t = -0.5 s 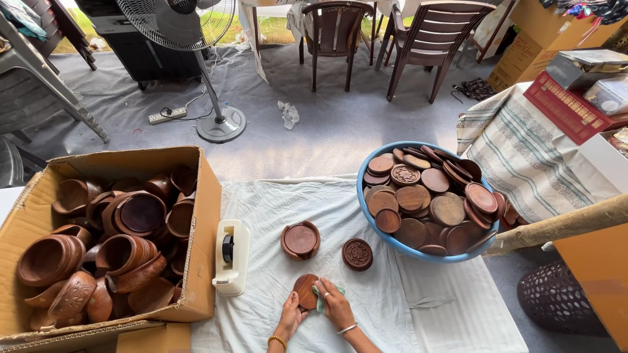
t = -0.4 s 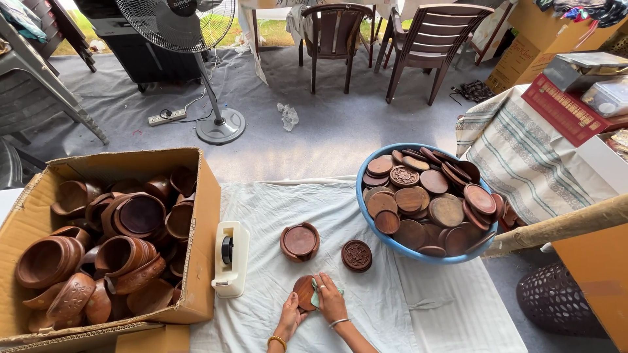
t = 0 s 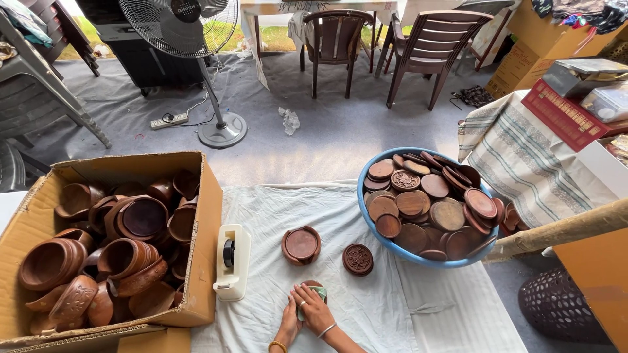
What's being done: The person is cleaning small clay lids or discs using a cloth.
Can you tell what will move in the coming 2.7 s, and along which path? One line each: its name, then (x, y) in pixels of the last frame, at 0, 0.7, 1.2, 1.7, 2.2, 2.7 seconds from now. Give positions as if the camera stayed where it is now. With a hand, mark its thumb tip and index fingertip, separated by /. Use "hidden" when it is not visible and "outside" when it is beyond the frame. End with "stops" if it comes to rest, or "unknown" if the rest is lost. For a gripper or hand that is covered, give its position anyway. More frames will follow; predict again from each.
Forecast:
plain reddish-brown disc: (311, 293) (314, 291) (298, 245) (298, 244) (298, 245) (307, 243)
light green cloth: (320, 293) (319, 292) (317, 309) (318, 308) (323, 306) (370, 291)
left hand: (289, 292)/(302, 289) (291, 291)/(304, 288) (296, 273)/(302, 256) (300, 258)/(307, 239) (312, 275)/(304, 248) (322, 316)/(313, 293)
right hand: (300, 309)/(291, 288) (302, 308)/(292, 290) (317, 312)/(315, 290) (316, 312)/(314, 293) (321, 313)/(318, 296) (374, 302)/(376, 286)

